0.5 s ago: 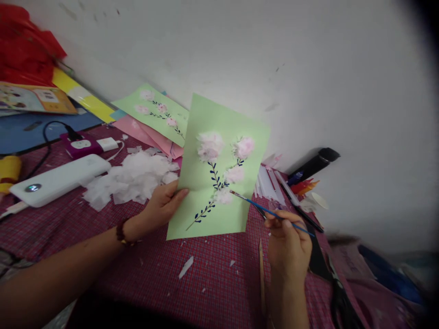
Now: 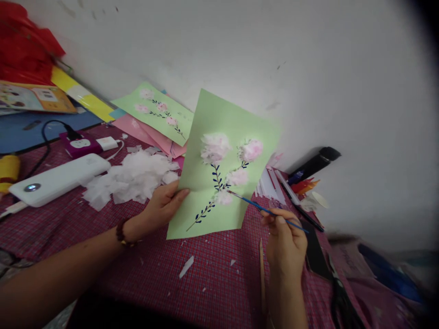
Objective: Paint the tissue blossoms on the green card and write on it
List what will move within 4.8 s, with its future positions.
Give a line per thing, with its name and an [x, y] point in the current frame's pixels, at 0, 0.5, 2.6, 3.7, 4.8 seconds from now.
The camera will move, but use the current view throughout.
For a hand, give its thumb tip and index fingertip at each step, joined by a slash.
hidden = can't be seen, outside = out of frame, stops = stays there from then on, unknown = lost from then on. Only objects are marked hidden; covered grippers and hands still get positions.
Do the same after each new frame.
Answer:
green card with tissue blossoms: [221, 170] [220, 170] hidden [221, 179] [216, 187]
thin blue paintbrush: [268, 211] [268, 211] [311, 222] [280, 213] [278, 216]
right hand: [279, 218]/[275, 214] [279, 216]/[275, 214] [334, 228]/[326, 229] [293, 216]/[285, 216] [290, 218]/[284, 218]

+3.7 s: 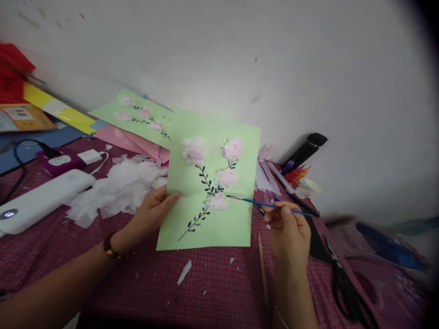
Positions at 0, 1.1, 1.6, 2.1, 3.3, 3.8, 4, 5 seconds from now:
green card with tissue blossoms: [209, 179] [206, 187] [201, 185] [205, 186] [203, 190] [202, 191] [201, 192] [196, 189]
thin blue paintbrush: [270, 206] [269, 208] [323, 216] [306, 213] [257, 208] [252, 209] [246, 210] [236, 215]
right hand: [283, 206]/[276, 207] [280, 209]/[274, 210] [331, 217]/[325, 215] [312, 215]/[309, 215] [266, 209]/[260, 210] [261, 212]/[255, 209] [254, 212]/[248, 210] [243, 218]/[237, 216]

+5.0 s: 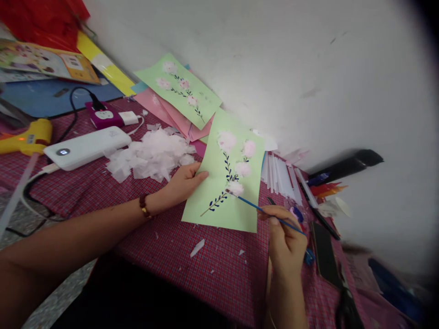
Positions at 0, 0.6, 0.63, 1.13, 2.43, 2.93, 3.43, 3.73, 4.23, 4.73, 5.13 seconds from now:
green card with tissue blossoms: [226, 175] [232, 171] [232, 171] [232, 171] [237, 172] [235, 171] [234, 171] [234, 172] [232, 185] [229, 183] [229, 181]
thin blue paintbrush: [265, 213] [339, 237] [337, 235] hidden [287, 215] [285, 217] [276, 219] [275, 217] [278, 213] [281, 217] [269, 216]
left hand: [212, 175]/[213, 177] [209, 177]/[213, 173] [209, 177]/[212, 173] [209, 175]/[212, 174] [214, 180]/[211, 187] [213, 180]/[208, 187] [213, 180]/[209, 187] [213, 180]/[211, 186] [213, 180]/[218, 179] stops
right hand: [272, 218]/[265, 214] [358, 242]/[343, 237] [355, 241]/[342, 237] unknown

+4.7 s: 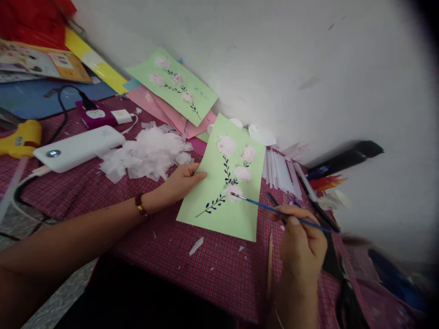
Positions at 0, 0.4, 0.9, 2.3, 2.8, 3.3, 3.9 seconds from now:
green card with tissue blossoms: [226, 179] [225, 178] [227, 184] [232, 167] [230, 158] [231, 158] [230, 165]
thin blue paintbrush: [279, 212] [267, 211] [276, 207] [316, 211] [343, 218] [330, 225] [302, 210]
left hand: [209, 176]/[213, 176] [210, 176]/[213, 177] [208, 175]/[212, 174] [207, 171]/[210, 170] [205, 169]/[205, 164] [202, 164]/[201, 162] [204, 167]/[206, 164]
right hand: [289, 217]/[280, 213] [274, 218]/[266, 211] [285, 212]/[277, 208] [336, 222]/[327, 217] [365, 236]/[358, 229] [336, 231]/[326, 225] [321, 219]/[313, 216]

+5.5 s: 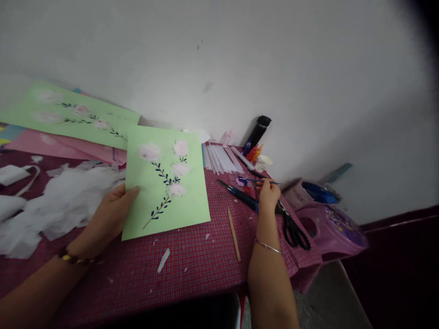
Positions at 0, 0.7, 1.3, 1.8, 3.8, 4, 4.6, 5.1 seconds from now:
green card with tissue blossoms: [166, 180] [171, 176] [170, 176] [176, 171] hidden outside [42, 85] [163, 131]
thin blue paintbrush: [259, 180] [219, 187] [223, 185] [235, 181] hidden hidden hidden [235, 177]
right hand: [267, 182]/[264, 181] [228, 185]/[224, 186] [231, 184]/[227, 185] [246, 180]/[242, 180] unknown

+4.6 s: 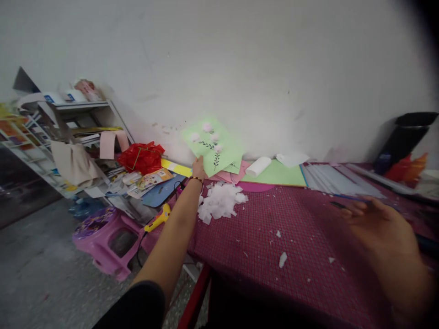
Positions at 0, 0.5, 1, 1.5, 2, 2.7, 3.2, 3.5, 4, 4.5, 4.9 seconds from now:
green card with tissue blossoms: [212, 146] [265, 157] [283, 166] [278, 180] [280, 181] [274, 183] stops
thin blue paintbrush: hidden [363, 196] [372, 189] [367, 197] [385, 199] [431, 211] outside outside hidden hidden hidden
left hand: [203, 154]/[204, 153] [246, 159]/[247, 158] [262, 176]/[262, 175] [255, 184]/[259, 184] [260, 185]/[259, 187] [258, 189]/[257, 187] [258, 191]/[260, 188] stops

